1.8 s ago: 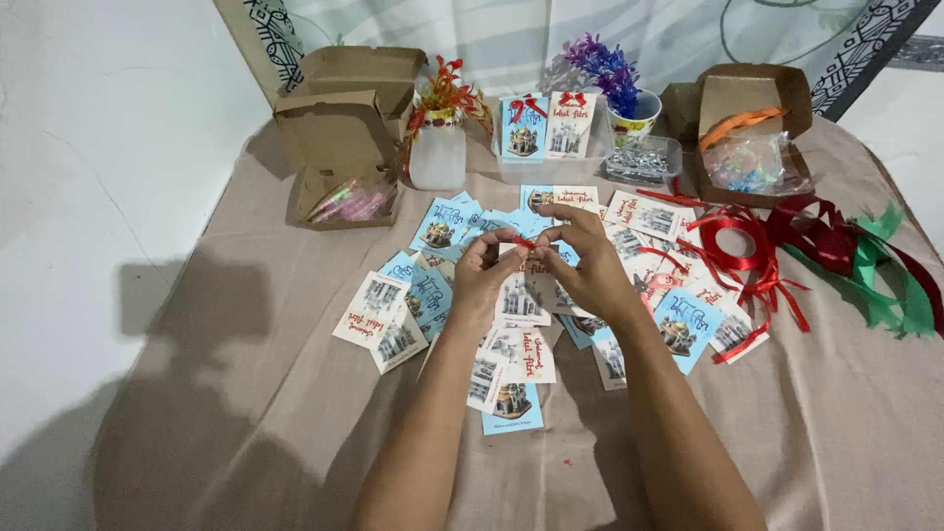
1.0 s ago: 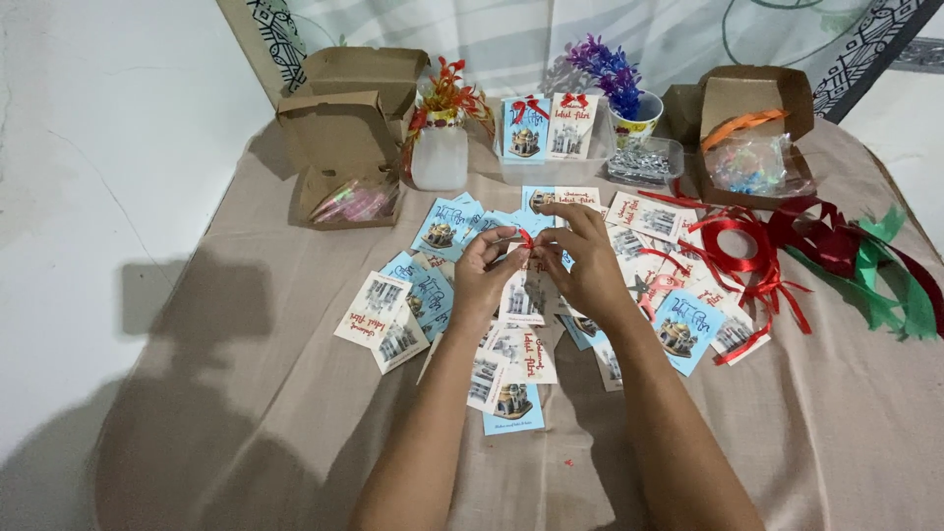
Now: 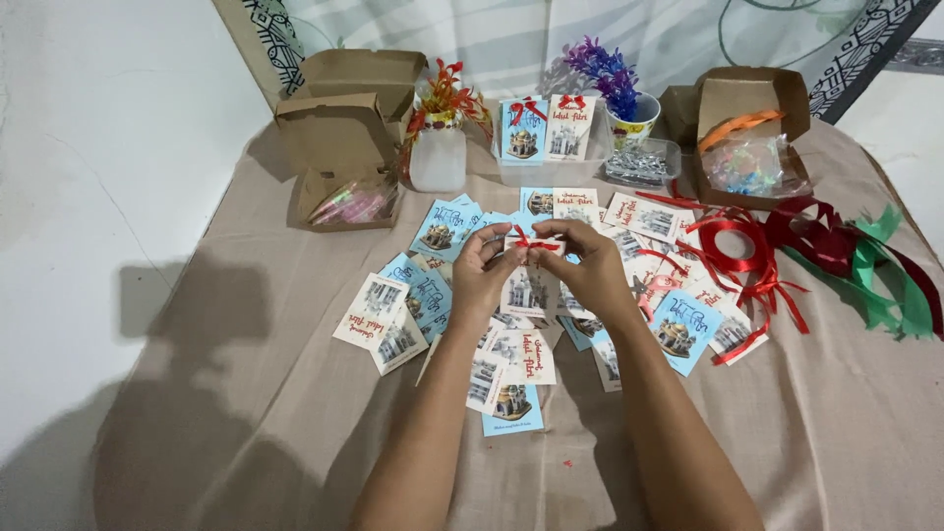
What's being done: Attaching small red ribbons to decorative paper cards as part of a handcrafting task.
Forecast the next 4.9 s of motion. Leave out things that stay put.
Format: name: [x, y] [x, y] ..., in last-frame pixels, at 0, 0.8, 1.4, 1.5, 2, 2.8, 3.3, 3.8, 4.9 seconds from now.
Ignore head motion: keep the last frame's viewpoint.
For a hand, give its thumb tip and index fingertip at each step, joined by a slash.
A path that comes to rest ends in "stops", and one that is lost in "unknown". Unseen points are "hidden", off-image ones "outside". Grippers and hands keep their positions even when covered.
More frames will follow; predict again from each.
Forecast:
left hand: [526, 249]/[509, 224] [523, 250]/[527, 232] [535, 252]/[525, 251] [535, 254]/[527, 252] [529, 243]/[525, 235] [517, 240]/[513, 236] [510, 235]/[508, 232] [521, 237]/[515, 232] [535, 254]/[525, 239]
right hand: [532, 254]/[536, 227] [530, 253]/[534, 237] [530, 247]/[535, 236] [531, 247]/[535, 235] [527, 251]/[532, 236] [534, 244]/[543, 230] [525, 246]/[526, 245] [523, 251]/[525, 246] [537, 247]/[539, 225]

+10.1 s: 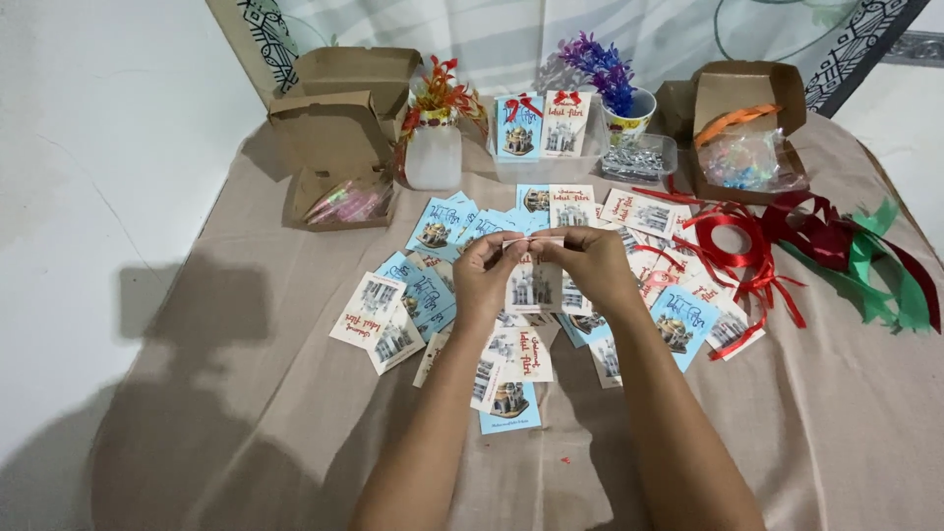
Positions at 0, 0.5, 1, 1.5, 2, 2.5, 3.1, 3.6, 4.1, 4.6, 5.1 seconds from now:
left hand: [524, 243]/[521, 234] [521, 243]/[523, 241] [528, 247]/[528, 251] [528, 242]/[528, 257] [532, 249]/[536, 264] [517, 241]/[521, 252] [515, 242]/[517, 247] [523, 251]/[518, 250] [523, 247]/[521, 242] stops
right hand: [530, 243]/[529, 233] [535, 243]/[532, 237] [534, 247]/[530, 241] [534, 244]/[531, 241] [542, 245]/[539, 240] [533, 248]/[533, 229] [551, 230]/[543, 229] [554, 226]/[547, 225] [539, 234]/[534, 231] [535, 242]/[534, 238] [528, 244]/[541, 212]

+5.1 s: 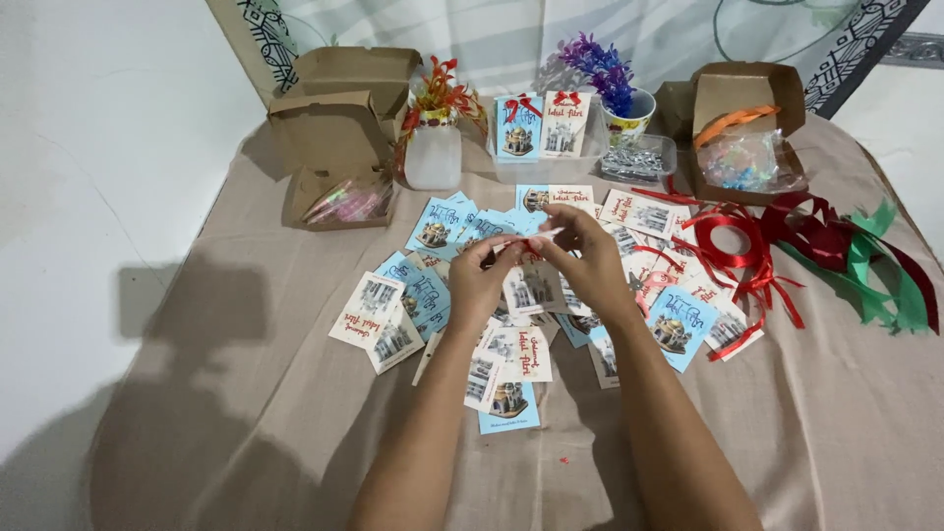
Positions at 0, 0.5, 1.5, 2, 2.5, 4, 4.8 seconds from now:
cream greeting card with red bow: [531, 274] [530, 271] [534, 273] [540, 272] [530, 268] [596, 95] [570, 126]
left hand: [514, 244]/[516, 235] [515, 236]/[511, 239] [531, 249]/[526, 242] [536, 252]/[530, 243] [522, 248]/[515, 239] [532, 275]/[533, 271] [531, 271]/[535, 270]
right hand: [527, 244]/[540, 211] [539, 232]/[536, 227] [538, 242]/[535, 239] [535, 240]/[536, 240] [554, 232]/[546, 232] [631, 77]/[630, 82] [596, 105]/[600, 98]

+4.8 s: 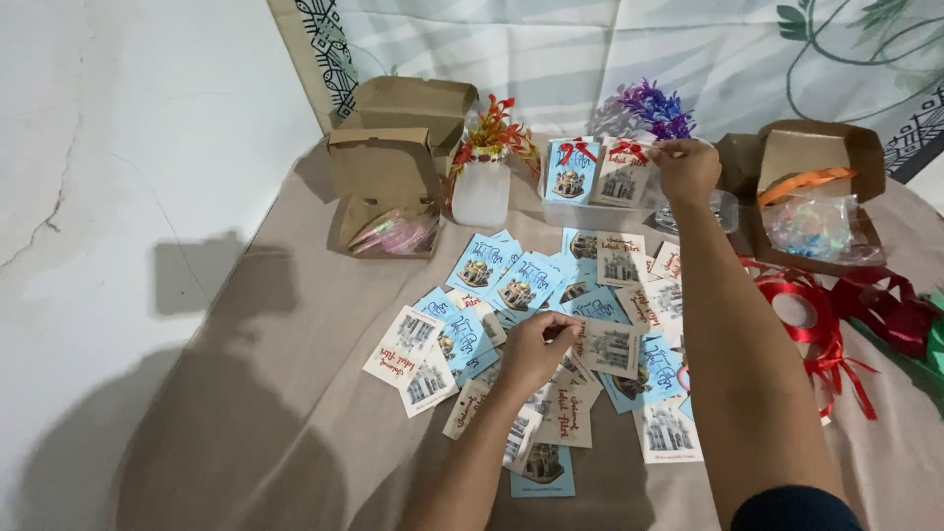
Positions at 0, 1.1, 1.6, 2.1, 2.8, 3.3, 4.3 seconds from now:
cream greeting card with red bow: [622, 174] [620, 177] [619, 176] [611, 193] stops
left hand: [573, 328]/[576, 326] [573, 329]/[574, 325] [575, 330]/[574, 326] [574, 332]/[575, 325] [573, 329]/[575, 327] [573, 332]/[575, 328] [588, 350]/[586, 330]
right hand: [652, 154]/[656, 147] [657, 154]/[664, 161] [650, 160]/[648, 149] [706, 134]/[706, 124] [637, 317]/[630, 296] [648, 321]/[647, 295] [615, 344]/[616, 319]

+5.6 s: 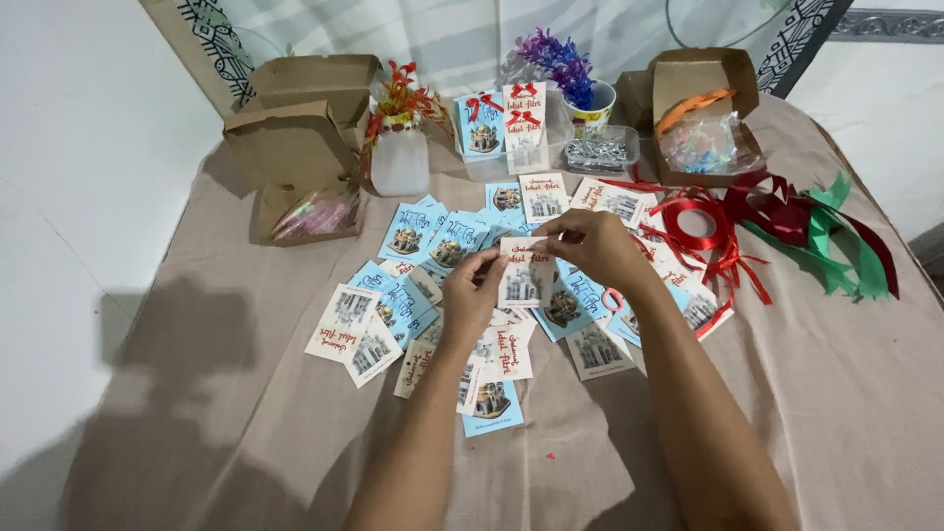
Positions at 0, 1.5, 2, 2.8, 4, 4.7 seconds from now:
cream greeting card with mosque print: [524, 271] [500, 305] stops
short thin red ribbon strip: hidden [673, 211] [679, 239] [677, 194] [502, 258] [509, 258]
left hand: [504, 258]/[500, 250] [487, 262]/[486, 252] [485, 265]/[487, 256] [482, 262]/[487, 254] [463, 245]/[472, 243] [492, 250]/[493, 247]
right hand: [543, 248]/[536, 234] [680, 209]/[683, 204] [677, 237]/[673, 231] [685, 196]/[679, 197] [564, 256]/[561, 249] [530, 265]/[522, 265]

